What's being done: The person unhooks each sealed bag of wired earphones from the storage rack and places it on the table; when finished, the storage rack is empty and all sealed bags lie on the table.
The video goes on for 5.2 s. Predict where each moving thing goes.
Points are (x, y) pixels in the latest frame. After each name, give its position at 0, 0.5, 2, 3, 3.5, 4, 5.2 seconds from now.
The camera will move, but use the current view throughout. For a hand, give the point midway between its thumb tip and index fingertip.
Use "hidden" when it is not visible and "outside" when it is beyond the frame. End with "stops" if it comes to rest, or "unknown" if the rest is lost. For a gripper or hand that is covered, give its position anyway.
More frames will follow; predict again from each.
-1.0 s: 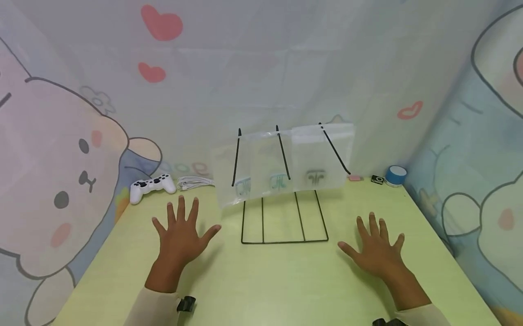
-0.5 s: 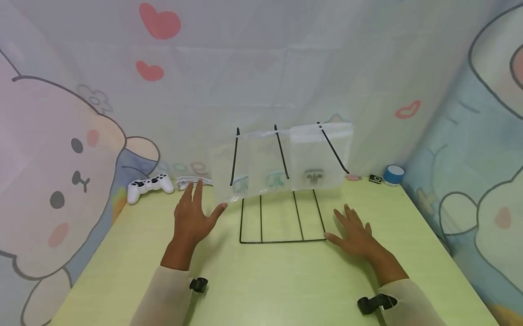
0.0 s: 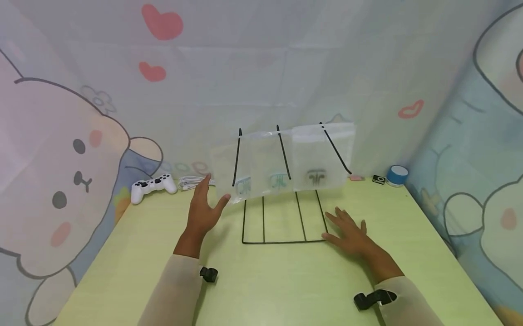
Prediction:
sealed bag of light blue earphones: (238, 168) (238, 168) (238, 169) (235, 172) (228, 176) (226, 183) (221, 203)
left hand: (220, 183) (220, 177) (225, 174) (220, 177) (215, 178) (212, 184) (204, 201)

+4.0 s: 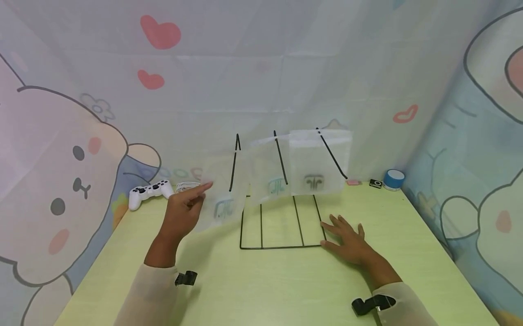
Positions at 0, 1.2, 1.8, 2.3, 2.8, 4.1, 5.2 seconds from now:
sealed bag of light blue earphones: (224, 187) (219, 208) (217, 218) (214, 224) (211, 228) (189, 220) (203, 211)
left hand: (210, 188) (202, 206) (200, 214) (195, 221) (190, 225) (169, 215) (189, 204)

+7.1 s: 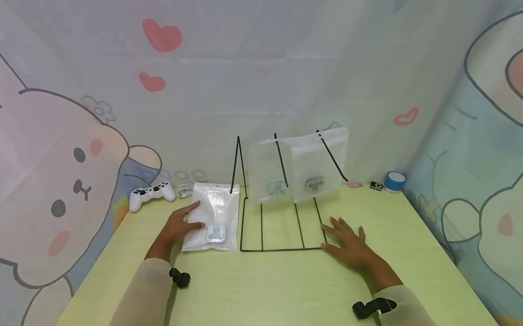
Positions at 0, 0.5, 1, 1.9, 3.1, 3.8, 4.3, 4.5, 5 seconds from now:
left hand: (205, 209) (207, 213) (206, 216) (209, 212) (239, 197) (250, 187) (256, 181) (257, 179) (259, 178)

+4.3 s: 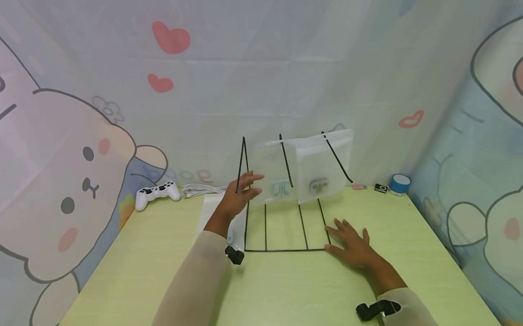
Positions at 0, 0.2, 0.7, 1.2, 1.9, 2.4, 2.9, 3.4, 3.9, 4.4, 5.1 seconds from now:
sealed bag of teal earphones: (277, 171) (277, 171) (277, 174) (276, 177) (278, 186) (278, 193) (277, 199) (277, 203) (274, 209) (270, 214) (265, 224)
left hand: (261, 182) (262, 180) (264, 179) (263, 181) (264, 188) (264, 194) (265, 198) (263, 203) (262, 206) (257, 210) (252, 217)

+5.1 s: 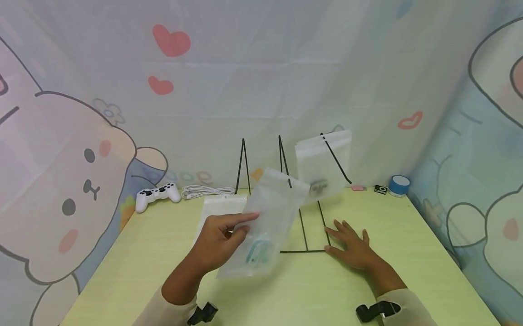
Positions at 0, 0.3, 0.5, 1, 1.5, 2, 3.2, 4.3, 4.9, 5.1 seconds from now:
sealed bag of teal earphones: (265, 225) (262, 227) (262, 230) (257, 233) (246, 243) (232, 242) (181, 219) (167, 218) (172, 222) (172, 224)
left hand: (252, 218) (250, 221) (249, 225) (244, 227) (229, 239) (213, 238) (171, 212) (161, 210) (167, 213) (168, 215)

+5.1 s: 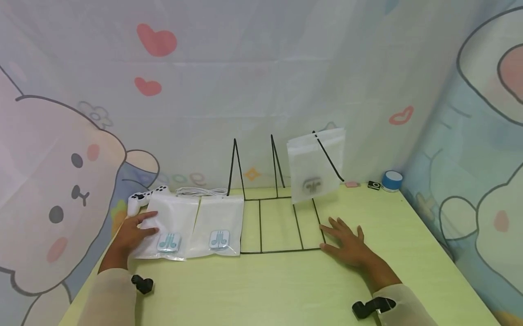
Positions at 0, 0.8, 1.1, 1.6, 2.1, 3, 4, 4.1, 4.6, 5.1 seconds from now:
left hand: (162, 218) (163, 222) (164, 222) (167, 219) (193, 217) (241, 222) unknown

